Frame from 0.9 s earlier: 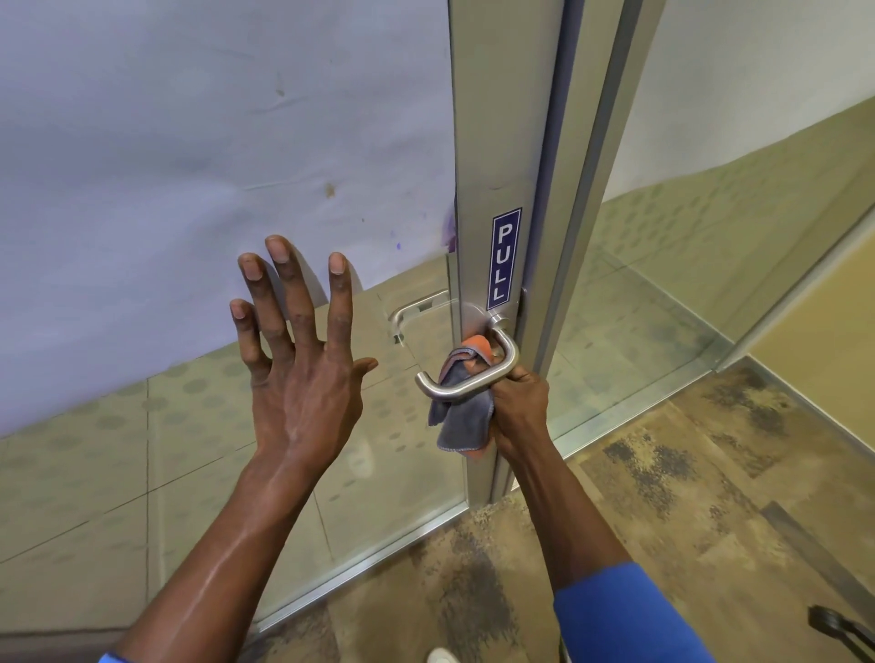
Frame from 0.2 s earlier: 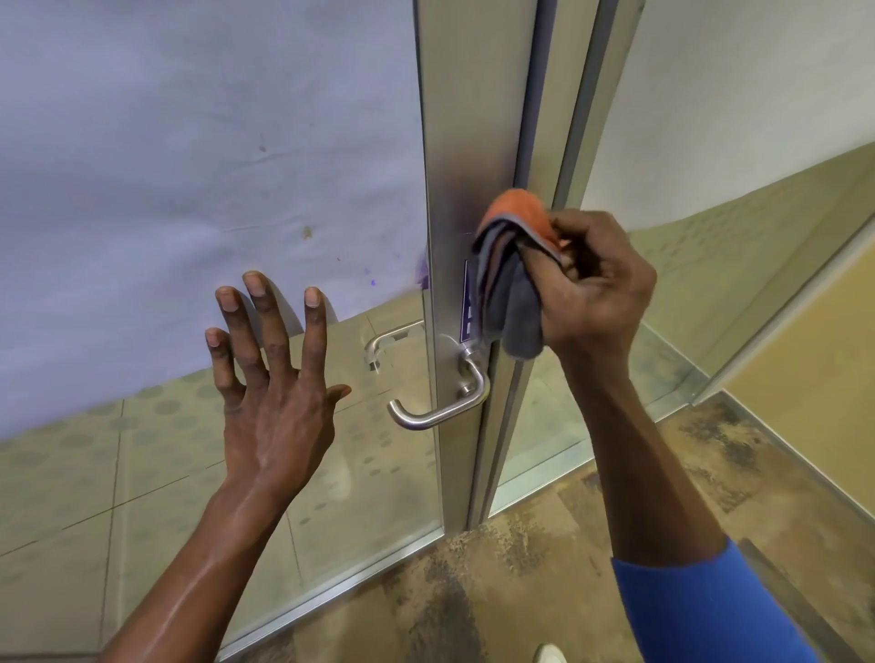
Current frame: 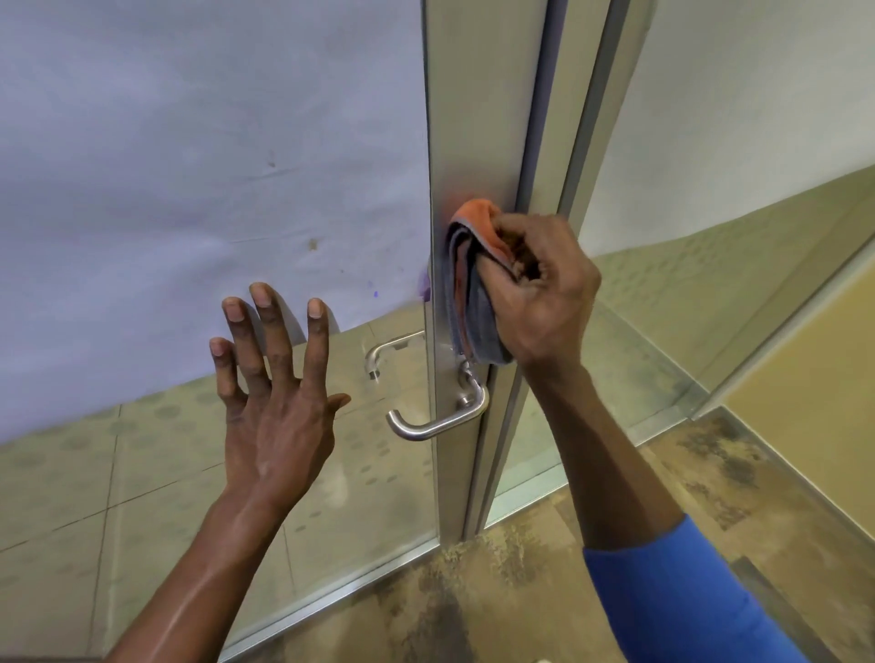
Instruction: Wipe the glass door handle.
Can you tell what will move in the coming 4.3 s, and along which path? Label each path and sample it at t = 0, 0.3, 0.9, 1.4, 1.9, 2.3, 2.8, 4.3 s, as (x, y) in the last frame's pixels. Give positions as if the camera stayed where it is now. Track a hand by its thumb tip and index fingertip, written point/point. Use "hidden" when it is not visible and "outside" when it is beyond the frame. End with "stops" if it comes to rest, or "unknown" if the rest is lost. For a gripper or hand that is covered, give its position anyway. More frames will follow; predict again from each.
orange and grey cloth: (477, 276) (471, 350) (480, 283) (477, 315) (449, 350) (446, 293) (487, 340) (554, 590)
left hand: (334, 385)/(289, 296) (333, 386)/(293, 296) (333, 387)/(294, 298) (332, 386)/(293, 297) (331, 386)/(292, 297) (333, 384)/(292, 296) (334, 386)/(293, 296) (500, 570)/(502, 545)
right hand: (491, 244)/(503, 227) (484, 325)/(493, 306) (512, 229)/(527, 216) (508, 263)/(522, 256) (466, 307)/(478, 304) (472, 234)/(475, 224) (502, 296)/(504, 286) (560, 513)/(542, 497)

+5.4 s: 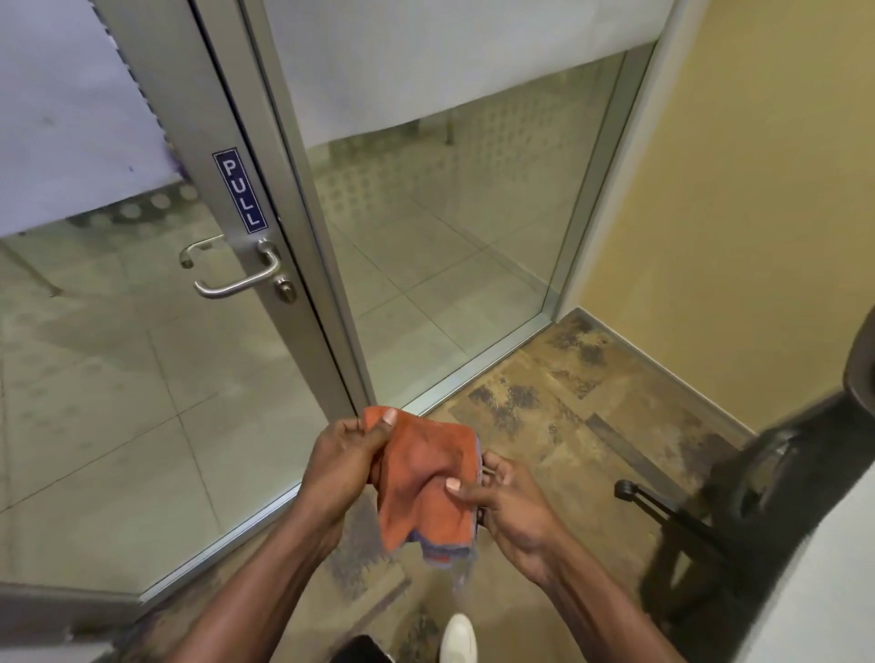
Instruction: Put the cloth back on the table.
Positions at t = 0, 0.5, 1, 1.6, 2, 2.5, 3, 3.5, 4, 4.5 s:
orange and grey cloth: (427, 481) (433, 535) (471, 589) outside outside outside outside outside outside outside
left hand: (393, 414)/(387, 443) (397, 535)/(383, 451) (436, 598)/(432, 517) (646, 648)/(614, 654) outside outside outside outside outside outside
right hand: (441, 486)/(444, 455) (480, 533)/(501, 482) (512, 627)/(525, 552) outside outside outside outside outside outside outside

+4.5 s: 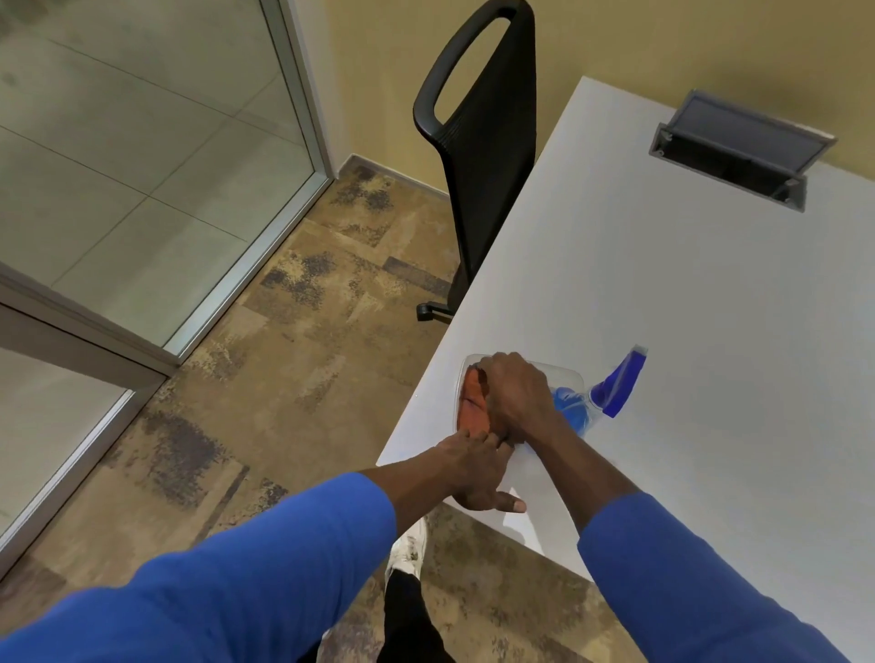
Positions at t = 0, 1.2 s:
right hand: (471, 383)/(485, 366) (496, 403)/(497, 392)

